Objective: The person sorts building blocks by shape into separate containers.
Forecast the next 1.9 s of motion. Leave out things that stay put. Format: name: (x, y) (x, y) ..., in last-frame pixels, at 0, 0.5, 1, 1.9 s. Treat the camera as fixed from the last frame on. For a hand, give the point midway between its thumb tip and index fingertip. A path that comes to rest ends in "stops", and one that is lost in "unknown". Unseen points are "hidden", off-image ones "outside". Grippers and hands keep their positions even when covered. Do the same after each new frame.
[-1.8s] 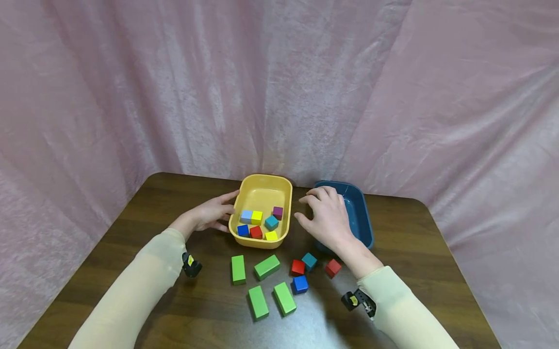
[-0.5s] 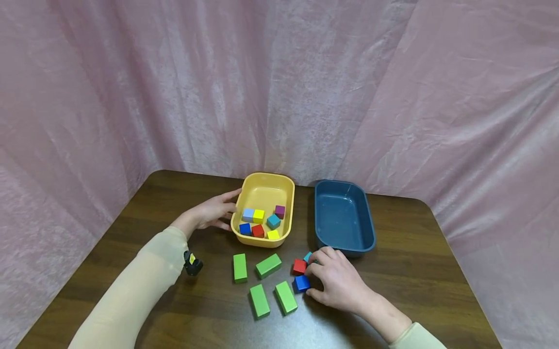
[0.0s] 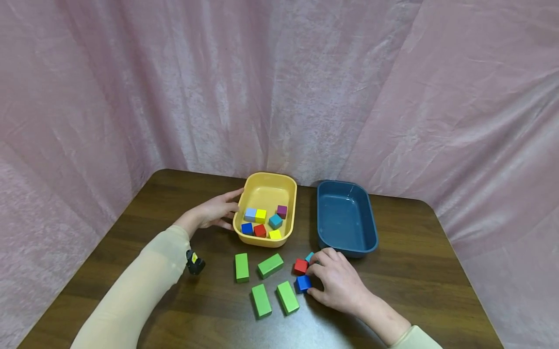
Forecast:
blue cube: (303, 284) (308, 254) (285, 209) (269, 226)
right hand: (306, 283) (310, 255) (288, 210) (293, 196)

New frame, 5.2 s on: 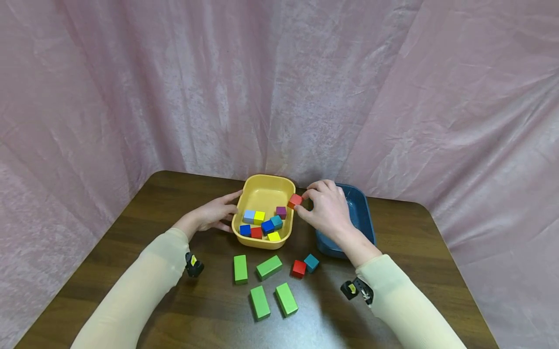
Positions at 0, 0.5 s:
light red cube: (295, 202) (277, 210)
right hand: (298, 204) (279, 194)

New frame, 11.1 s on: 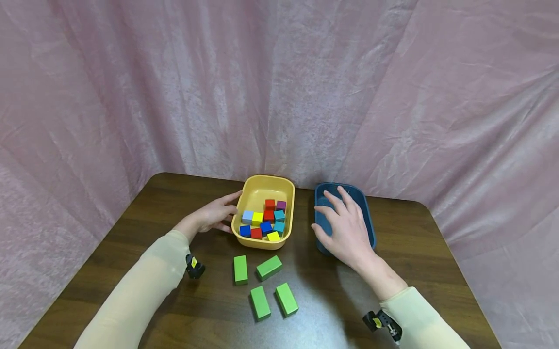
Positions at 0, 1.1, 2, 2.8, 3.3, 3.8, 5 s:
green rectangular block: (286, 300) (286, 300) (286, 298) (289, 293) (310, 265) (339, 228) (346, 225)
right hand: (312, 217) (292, 298) (288, 308) (296, 301) (318, 268) (345, 233) (352, 226)

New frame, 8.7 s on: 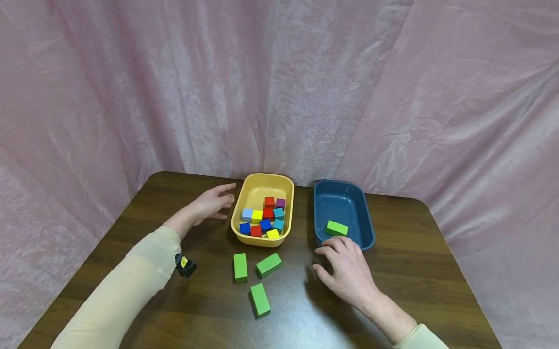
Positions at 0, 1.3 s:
left hand: (232, 190) (274, 188)
right hand: (313, 258) (262, 308)

